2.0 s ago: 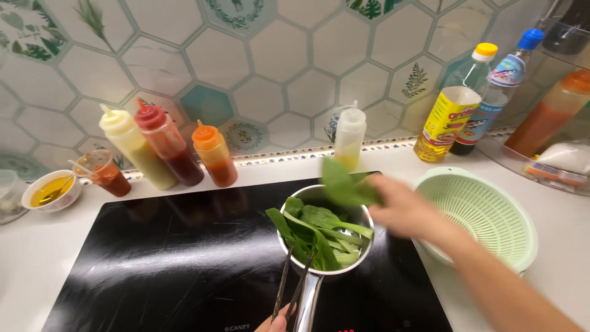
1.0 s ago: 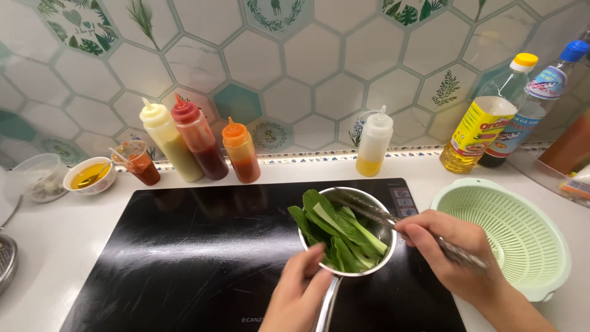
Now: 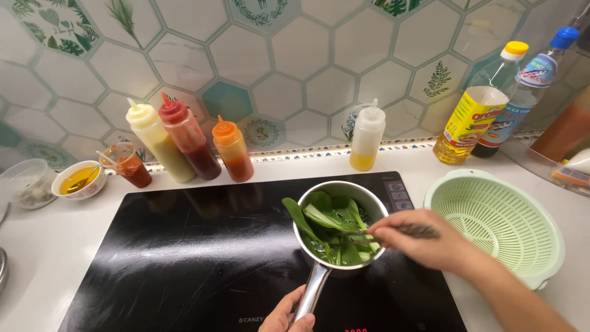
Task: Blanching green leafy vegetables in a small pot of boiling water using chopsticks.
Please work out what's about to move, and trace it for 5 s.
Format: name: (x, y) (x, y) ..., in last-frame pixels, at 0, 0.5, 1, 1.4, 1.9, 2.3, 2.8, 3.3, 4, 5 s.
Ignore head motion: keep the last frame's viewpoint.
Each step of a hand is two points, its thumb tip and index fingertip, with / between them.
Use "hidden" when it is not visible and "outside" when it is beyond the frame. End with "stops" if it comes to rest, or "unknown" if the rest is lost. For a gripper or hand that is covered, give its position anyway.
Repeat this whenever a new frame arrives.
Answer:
dark chopsticks: (387, 232) (376, 233) (366, 235) (375, 231) (369, 239) (387, 206) (360, 226) (387, 197) (374, 224) (366, 217)
bunch of green leafy vegetables: (335, 228) (339, 231) (338, 232) (339, 231) (335, 231) (340, 233) (336, 233) (340, 234) (342, 237) (331, 236)
left hand: (311, 317)/(307, 289) (312, 317)/(308, 287) (313, 318)/(309, 289) (311, 317)/(307, 289) (312, 318)/(307, 287) (314, 319)/(310, 289) (314, 319)/(310, 289) (315, 318)/(312, 287) (322, 318)/(319, 286) (316, 318)/(312, 288)
right hand: (379, 234)/(370, 233) (376, 230)/(369, 228) (365, 234)/(360, 232) (369, 236)/(365, 229) (367, 239)/(371, 233) (382, 207)/(382, 209) (361, 221)/(360, 221) (382, 193)/(381, 195) (368, 210)/(371, 218) (361, 217)/(358, 216)

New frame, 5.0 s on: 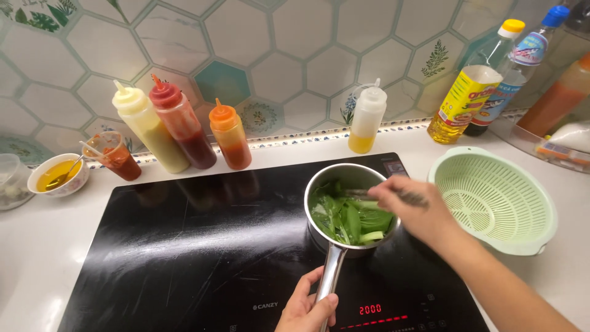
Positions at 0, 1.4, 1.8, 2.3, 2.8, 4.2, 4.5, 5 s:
dark chopsticks: (383, 195) (419, 179) (410, 186) (387, 193) (379, 204) (393, 194) (401, 183) (396, 190)
right hand: (377, 194)/(373, 194) (423, 184)/(419, 180) (409, 185)/(405, 185) (387, 186)/(381, 191) (380, 205)/(375, 202) (396, 182)/(394, 186) (394, 175)/(392, 181) (396, 176)/(390, 183)

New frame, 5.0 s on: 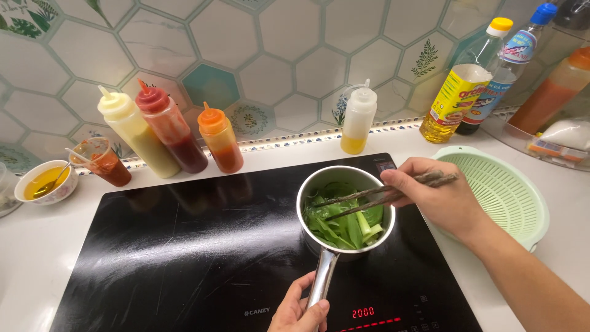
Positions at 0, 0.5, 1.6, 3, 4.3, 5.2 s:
dark chopsticks: (387, 193) (421, 185) (423, 178) (409, 186) (399, 193) (402, 191)
right hand: (387, 179)/(381, 186) (432, 156)/(423, 168) (426, 154)/(417, 167) (430, 142)/(408, 181) (386, 203)/(383, 197) (390, 181)/(388, 186)

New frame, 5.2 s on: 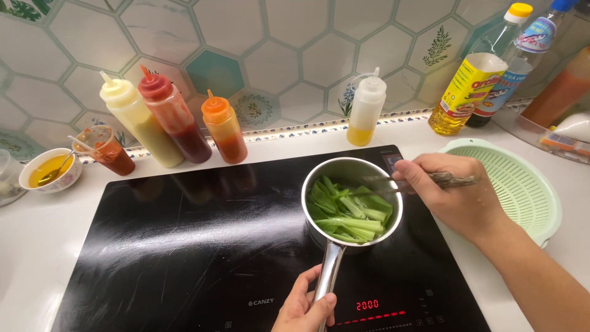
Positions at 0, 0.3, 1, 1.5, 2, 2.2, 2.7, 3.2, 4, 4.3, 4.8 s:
dark chopsticks: (410, 184) (387, 196) (387, 206) (387, 199) (403, 182) (382, 209) (388, 204) (401, 209) (424, 188) (409, 209) (389, 205)
right hand: (398, 173)/(395, 178) (374, 199)/(372, 196) (383, 212)/(377, 202) (378, 208)/(376, 200) (397, 180)/(395, 178) (380, 205)/(379, 203) (384, 200)/(385, 197) (387, 200)/(400, 204) (425, 183)/(418, 185) (399, 206)/(406, 203) (377, 208)/(373, 204)

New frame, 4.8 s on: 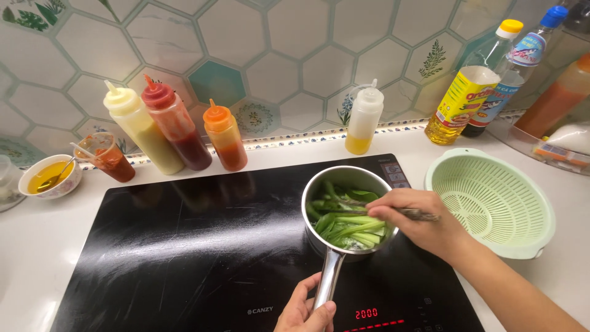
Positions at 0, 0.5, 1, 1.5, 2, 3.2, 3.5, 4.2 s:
dark chopsticks: (387, 211) (394, 206) (385, 204) (391, 208) (401, 193) (399, 218) (426, 195) (388, 213)
right hand: (376, 215)/(372, 211) (389, 207)/(384, 207) (384, 206)/(380, 201) (382, 201)/(386, 209) (390, 197)/(390, 192) (390, 202)/(397, 206) (413, 180)/(425, 192) (384, 224)/(385, 217)

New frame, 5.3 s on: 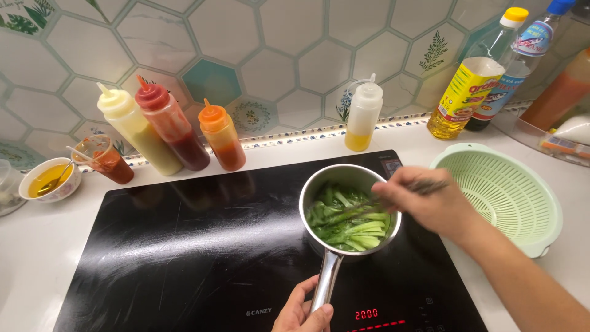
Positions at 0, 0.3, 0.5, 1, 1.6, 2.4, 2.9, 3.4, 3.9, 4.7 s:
dark chopsticks: (387, 199) (377, 207) (407, 191) (405, 190) (423, 207) (412, 211) (421, 206) (405, 200) (405, 194) (401, 212)
right hand: (380, 194)/(378, 196) (375, 201)/(373, 200) (392, 187)/(388, 190) (393, 191)/(397, 188) (406, 197)/(404, 198) (409, 217)/(406, 211) (406, 205)/(401, 208) (397, 198)/(394, 195) (393, 192)/(387, 192) (388, 200)/(394, 206)

